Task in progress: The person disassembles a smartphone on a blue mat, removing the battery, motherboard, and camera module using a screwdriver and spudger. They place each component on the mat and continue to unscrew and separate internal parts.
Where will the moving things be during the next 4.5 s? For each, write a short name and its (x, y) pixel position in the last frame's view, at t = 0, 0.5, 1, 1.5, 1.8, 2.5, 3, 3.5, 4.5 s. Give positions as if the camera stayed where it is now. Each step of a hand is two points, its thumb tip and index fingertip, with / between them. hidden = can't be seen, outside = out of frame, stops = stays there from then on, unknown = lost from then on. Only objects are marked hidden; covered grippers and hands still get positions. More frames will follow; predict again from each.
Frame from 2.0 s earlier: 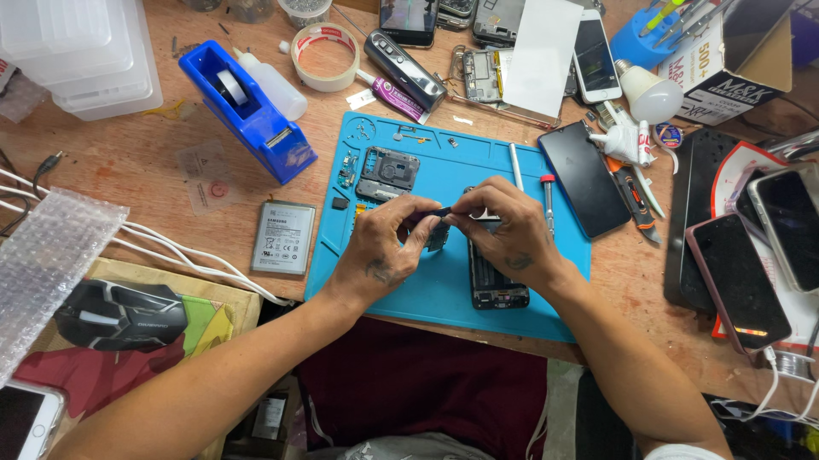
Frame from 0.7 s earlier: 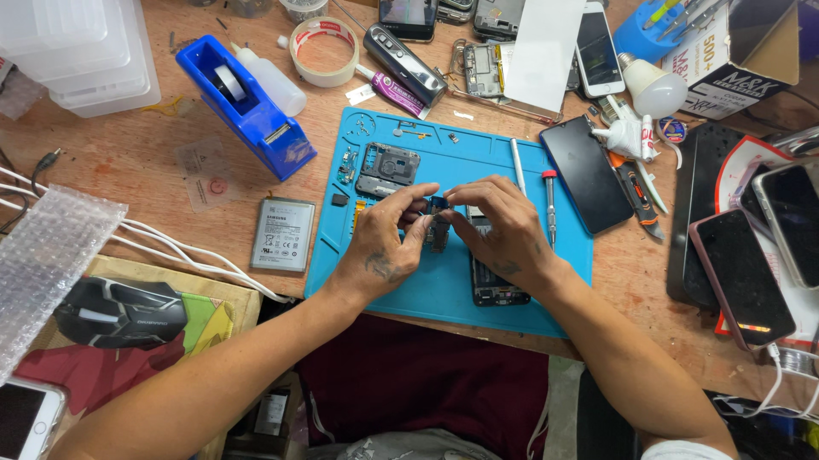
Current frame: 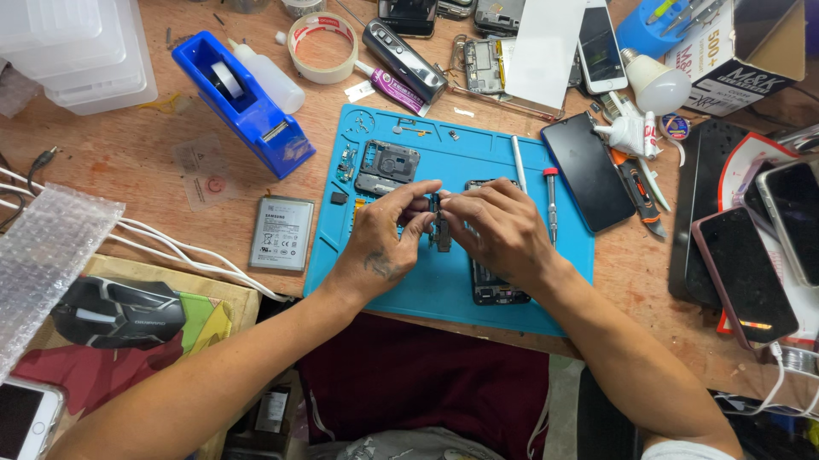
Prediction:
phone motherboard: (440, 224) (439, 224) (442, 221) (438, 216) (443, 223) (436, 225) (435, 226) (435, 225) (449, 184)
left hand: (430, 218)/(439, 186) (430, 217)/(438, 185) (437, 225)/(441, 193) (438, 225)/(438, 194) (437, 225)/(438, 201) (427, 225)/(438, 193) (430, 220)/(439, 190) (431, 217)/(435, 191) (413, 202)/(428, 178)
right hand: (441, 218)/(448, 204) (444, 216)/(448, 196) (444, 215)/(451, 198) (443, 214)/(451, 200) (442, 215)/(451, 199) (439, 220)/(449, 197) (439, 219)/(444, 202) (440, 216)/(445, 203) (457, 206)/(456, 193)

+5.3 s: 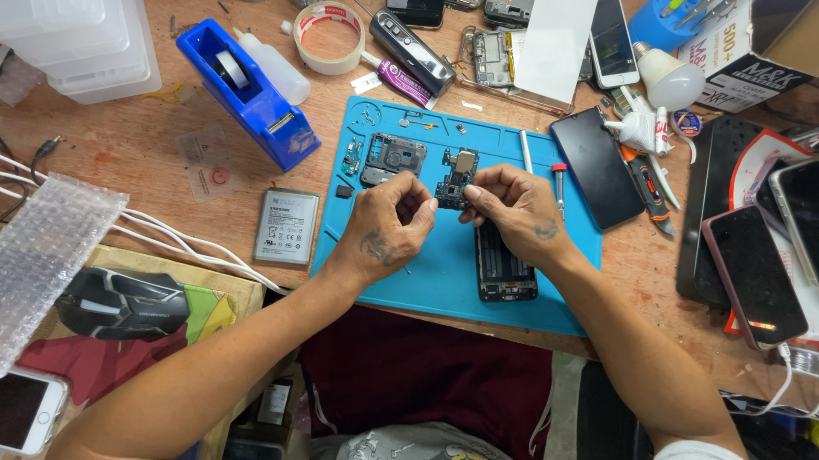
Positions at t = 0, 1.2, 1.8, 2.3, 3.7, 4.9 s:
phone motherboard: (457, 179) (457, 184) (458, 187) (462, 189) (468, 197) (470, 206)
left hand: (435, 204)/(429, 211) (433, 208)/(423, 214) (435, 209)/(423, 213) (433, 208)/(423, 212) (437, 206)/(433, 208) (442, 220)/(433, 224)
right hand: (470, 190)/(466, 186) (457, 208)/(464, 196) (456, 207)/(467, 198) (456, 207)/(475, 202) (456, 209)/(458, 197) (454, 217)/(466, 199)

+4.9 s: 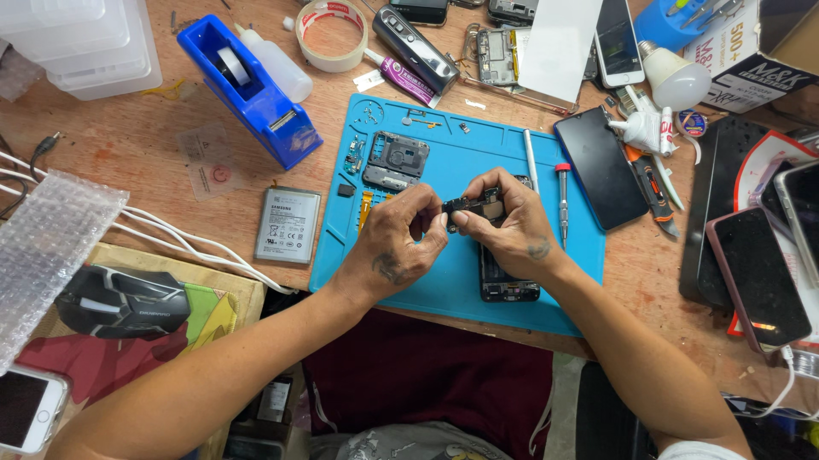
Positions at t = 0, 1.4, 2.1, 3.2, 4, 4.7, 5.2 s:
left hand: (445, 221)/(435, 225) (443, 218)/(431, 223) (443, 218)/(435, 220) (445, 214)/(454, 194) (442, 207)/(451, 200) (448, 213)/(458, 191) (450, 214)/(456, 201)

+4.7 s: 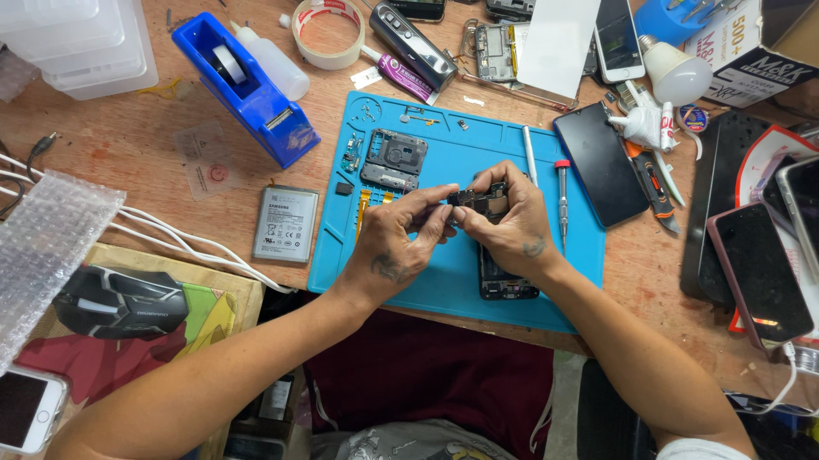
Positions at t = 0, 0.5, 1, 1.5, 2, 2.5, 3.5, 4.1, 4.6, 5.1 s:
phone motherboard: (480, 202) (479, 206) (482, 204) (481, 204) (487, 198) (477, 193) (567, 127) (573, 122) (573, 125) (568, 125)
small black camera module: hidden hidden hidden hidden hidden hidden (446, 191) (480, 122) (493, 130) (486, 135)
left hand: (446, 211)/(456, 188) (448, 212)/(455, 199) (447, 210)/(460, 188) (450, 214)/(456, 202) (451, 217)/(445, 215) (449, 206)/(443, 206) (446, 193)/(443, 186) (498, 125)/(500, 119) (492, 134)/(497, 124) (478, 128)/(487, 124)
right hand: (456, 212)/(475, 192) (452, 214)/(473, 196) (454, 212)/(476, 193) (468, 201)/(476, 188) (470, 201)/(479, 178) (478, 187)/(481, 162) (582, 113)/(590, 96) (587, 109)/(601, 93) (582, 113)/(599, 94) (578, 113)/(593, 98)

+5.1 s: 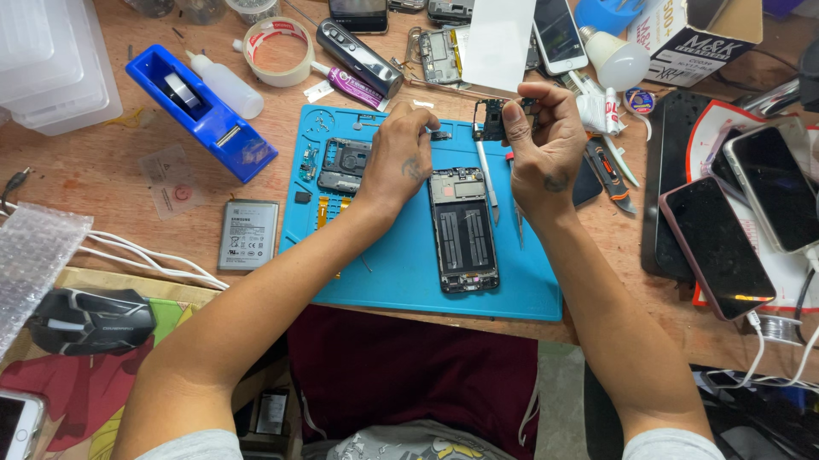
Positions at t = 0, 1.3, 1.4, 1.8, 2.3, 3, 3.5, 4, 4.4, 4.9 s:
phone motherboard: (502, 119) (384, 188) (378, 182) (377, 187) (384, 198) (408, 194) (412, 188) (416, 171) (407, 170) (408, 168)
left hand: (425, 131)/(434, 126) (373, 176)/(367, 183) (362, 169)/(357, 172) (370, 170)/(367, 167) (377, 175)/(373, 152) (381, 190)/(390, 165) (372, 178)/(373, 157) (413, 262)/(425, 250) (446, 324)/(442, 322) (451, 321)/(444, 321)
right hand: (507, 107)/(522, 92) (410, 211)/(413, 175) (410, 210)/(415, 174) (412, 226)/(417, 208) (420, 194)/(425, 177) (430, 186)/(430, 177) (418, 215)/(430, 173) (422, 194)/(437, 157) (412, 198)/(427, 160) (413, 189)/(425, 153)

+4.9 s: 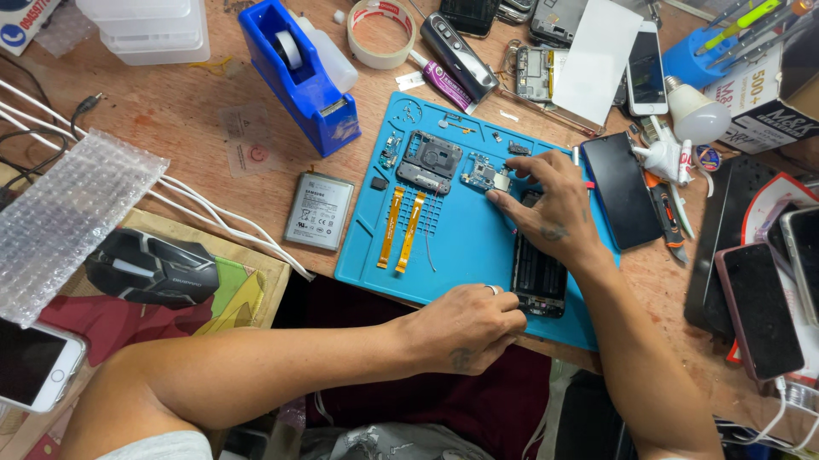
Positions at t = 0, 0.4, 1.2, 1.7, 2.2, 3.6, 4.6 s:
opened black phone chassis: (541, 257) (541, 257) (541, 257) (547, 256) (542, 254) (531, 264) (531, 272)
red-capped precision screwdriver: (590, 187) (590, 187) (590, 187) (590, 187) (590, 187) (609, 217) (630, 208)
thin silver-white spudger: (576, 157) (576, 157) (576, 157) (576, 157) (576, 157) (576, 157) (627, 208)
left hand: (512, 338)/(504, 337) (515, 339)/(510, 337) (516, 335)/(520, 330) (524, 319)/(528, 291) (525, 317)/(529, 288) (515, 330)/(507, 307) (521, 280)/(529, 262)
right hand: (490, 197)/(510, 164) (491, 194)/(506, 160) (591, 156)/(596, 137) (580, 241)/(574, 226) (565, 272)/(555, 244) (605, 213)/(612, 207) (585, 241)/(591, 215)

